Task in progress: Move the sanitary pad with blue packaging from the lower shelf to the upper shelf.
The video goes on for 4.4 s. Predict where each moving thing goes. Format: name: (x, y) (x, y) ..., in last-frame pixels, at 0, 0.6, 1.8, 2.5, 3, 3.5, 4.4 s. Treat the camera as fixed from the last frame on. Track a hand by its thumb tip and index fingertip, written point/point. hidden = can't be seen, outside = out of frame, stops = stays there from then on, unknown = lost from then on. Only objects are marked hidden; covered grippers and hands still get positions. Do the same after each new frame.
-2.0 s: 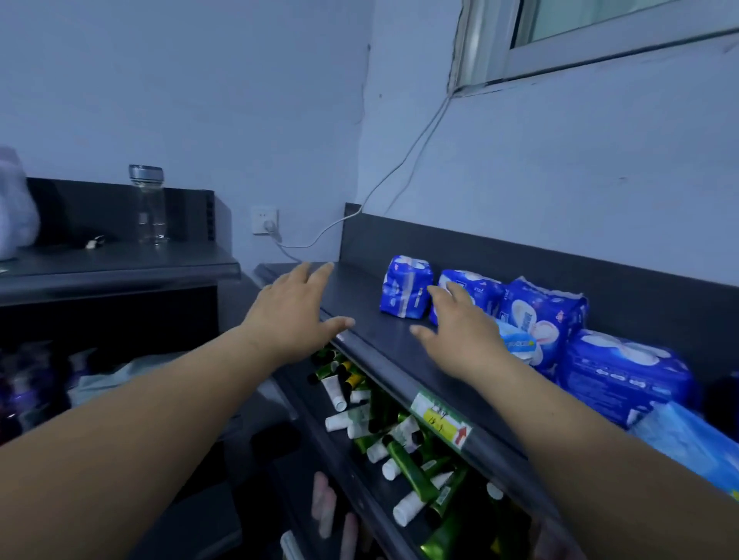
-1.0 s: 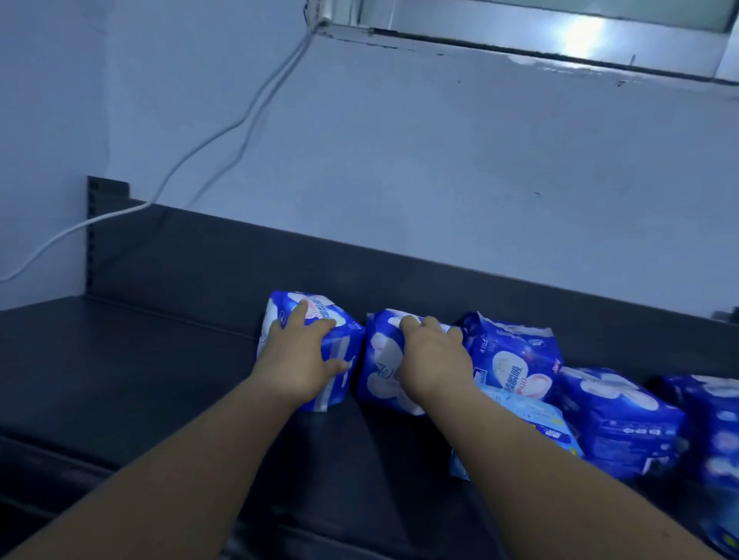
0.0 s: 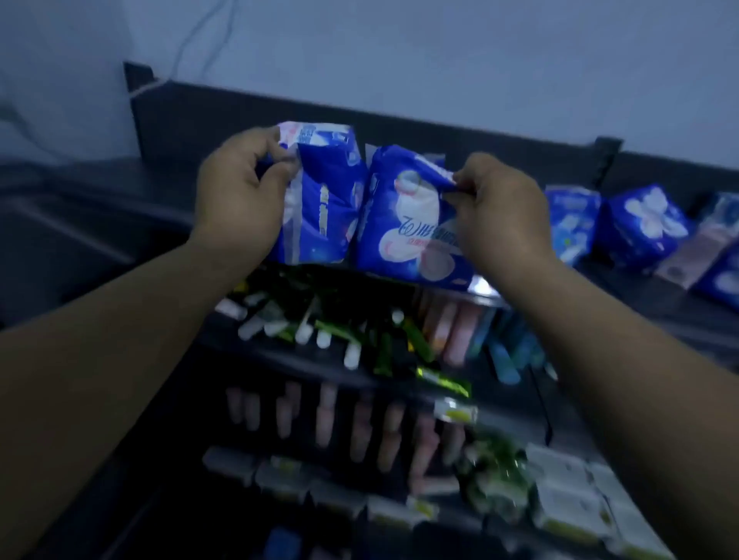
dark blue sanitary pad pack: (316, 194) (371, 495) outside outside stops
dark blue sanitary pad pack: (413, 219) (461, 537) outside outside outside outside outside
left hand: (289, 162)/(293, 172) (360, 449)/(357, 463) outside outside outside/(351, 559) (361, 532)/(352, 493) (435, 301)/(397, 232)
right hand: (451, 184)/(459, 186) (501, 513)/(505, 522) outside outside outside/(384, 557) (383, 541)/(393, 511) (491, 333)/(500, 283)

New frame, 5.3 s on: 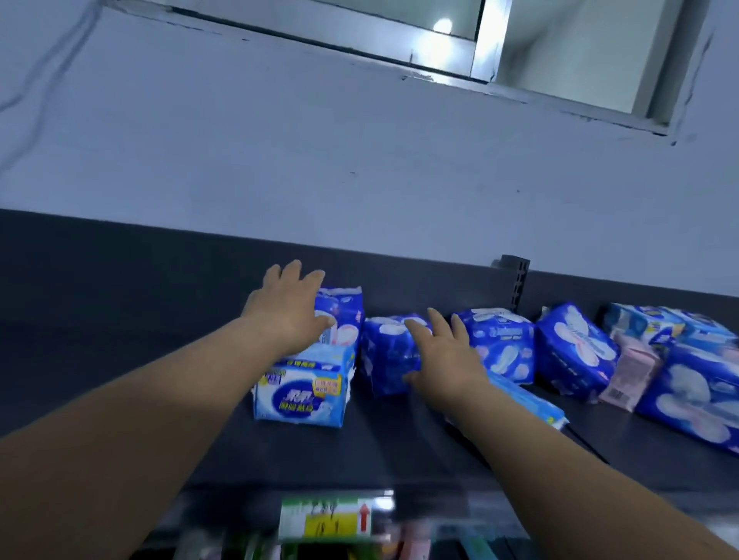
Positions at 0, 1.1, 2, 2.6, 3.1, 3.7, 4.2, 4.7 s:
dark blue sanitary pad pack: (336, 319) (298, 279) hidden outside outside outside outside outside
dark blue sanitary pad pack: (393, 352) (391, 303) outside outside hidden outside hidden hidden
left hand: (333, 315)/(318, 264) (291, 243)/(279, 244) outside outside outside outside outside outside
right hand: (408, 373)/(409, 316) (417, 324)/(413, 307) outside outside unknown

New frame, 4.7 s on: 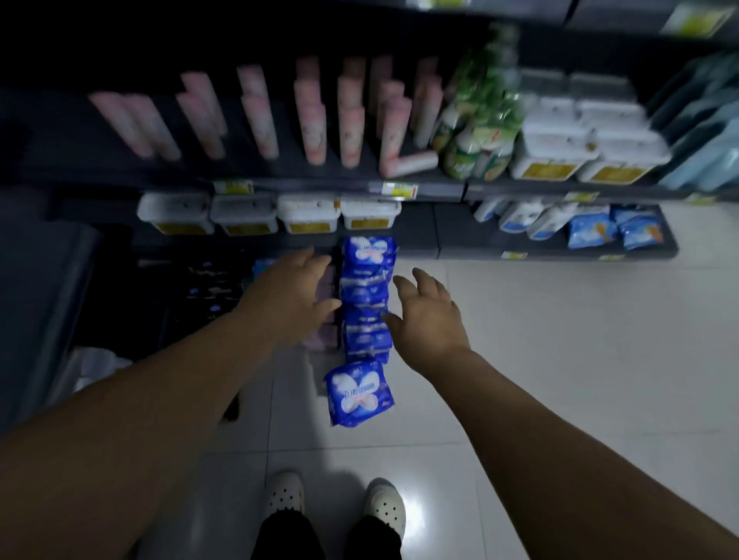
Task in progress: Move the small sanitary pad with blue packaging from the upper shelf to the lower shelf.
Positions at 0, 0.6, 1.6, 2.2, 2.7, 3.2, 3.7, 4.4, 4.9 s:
small light blue pad pack: outside outside outside outside outside hidden hidden (166, 140) (253, 295)
small light blue pad pack: outside outside outside outside outside hidden hidden (256, 100) (268, 234)
right hand: (385, 309)/(399, 271) outside unknown

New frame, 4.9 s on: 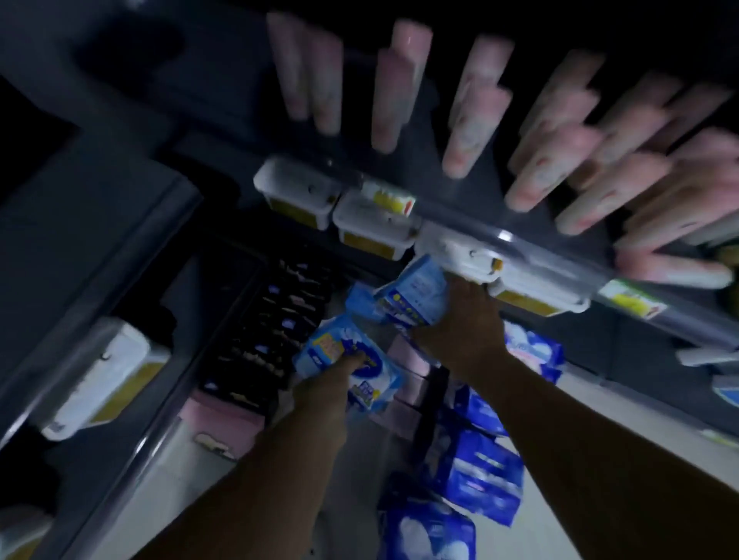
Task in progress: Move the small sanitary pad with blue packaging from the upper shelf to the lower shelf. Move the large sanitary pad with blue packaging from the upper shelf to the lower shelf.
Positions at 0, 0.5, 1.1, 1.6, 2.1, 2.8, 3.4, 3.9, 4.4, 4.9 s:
small light blue pad pack: (349, 363) (342, 331) (348, 338) (350, 345) stops
small light blue pad pack: (413, 294) (370, 291) (372, 304) stops
left hand: (364, 353)/(353, 368) (358, 323)/(355, 344) (344, 343)/(343, 355) (550, 385)/(389, 201) unknown
right hand: (405, 329)/(441, 280) (362, 319)/(386, 275) (392, 330)/(393, 298) (724, 299)/(703, 165) unknown

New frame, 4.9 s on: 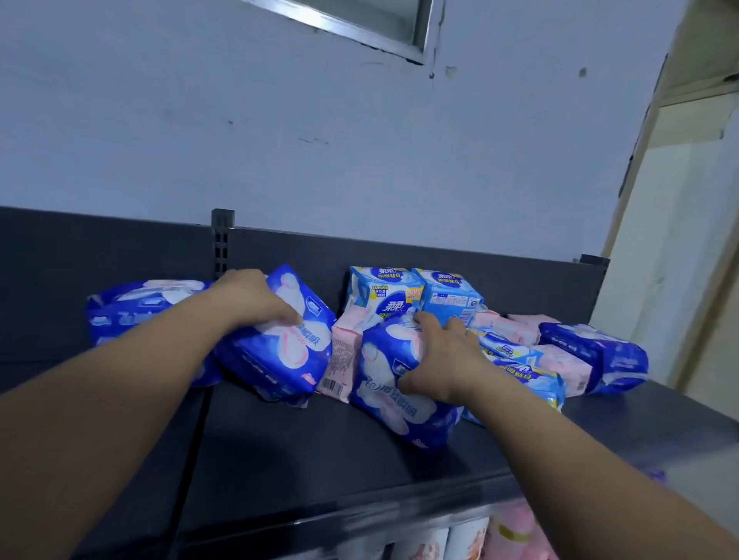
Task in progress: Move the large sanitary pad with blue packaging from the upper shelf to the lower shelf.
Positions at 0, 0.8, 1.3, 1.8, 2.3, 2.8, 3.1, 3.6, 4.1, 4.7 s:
dark blue sanitary pad pack: (281, 337) (215, 459) hidden hidden hidden hidden hidden hidden hidden hidden
dark blue sanitary pad pack: (402, 379) (395, 406) hidden hidden hidden hidden hidden hidden hidden hidden
left hand: (303, 318)/(265, 296) (227, 451)/outside unknown
right hand: (396, 382)/(417, 313) (394, 435)/(443, 313) unknown

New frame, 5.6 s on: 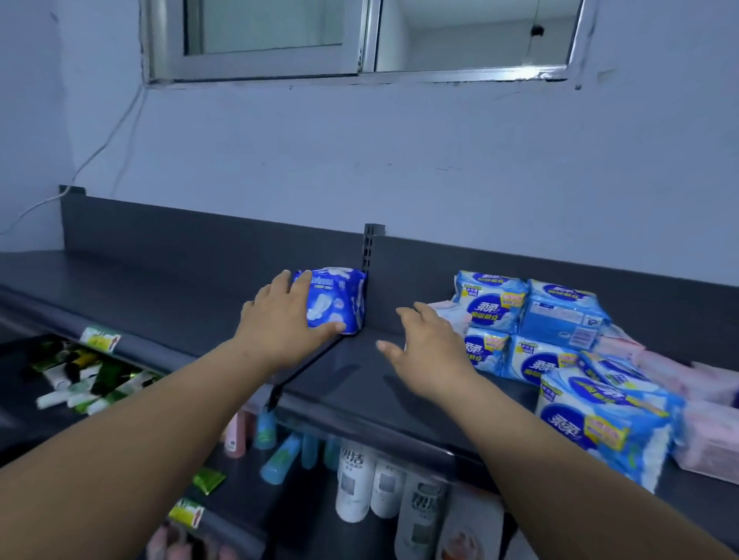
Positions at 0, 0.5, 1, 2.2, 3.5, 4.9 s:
large dark blue pad pack: (331, 300) (330, 298) (349, 287) (646, 294) (124, 341) hidden
dark blue sanitary pad pack: hidden hidden hidden outside (314, 355) outside
left hand: (345, 320)/(307, 266) (326, 295)/(301, 251) (343, 281)/(324, 262) (727, 292)/(604, 232) (132, 324)/outside unknown
right hand: (379, 338)/(398, 306) (346, 299)/(372, 274) (345, 287)/(373, 260) outside (350, 327)/(380, 334) outside

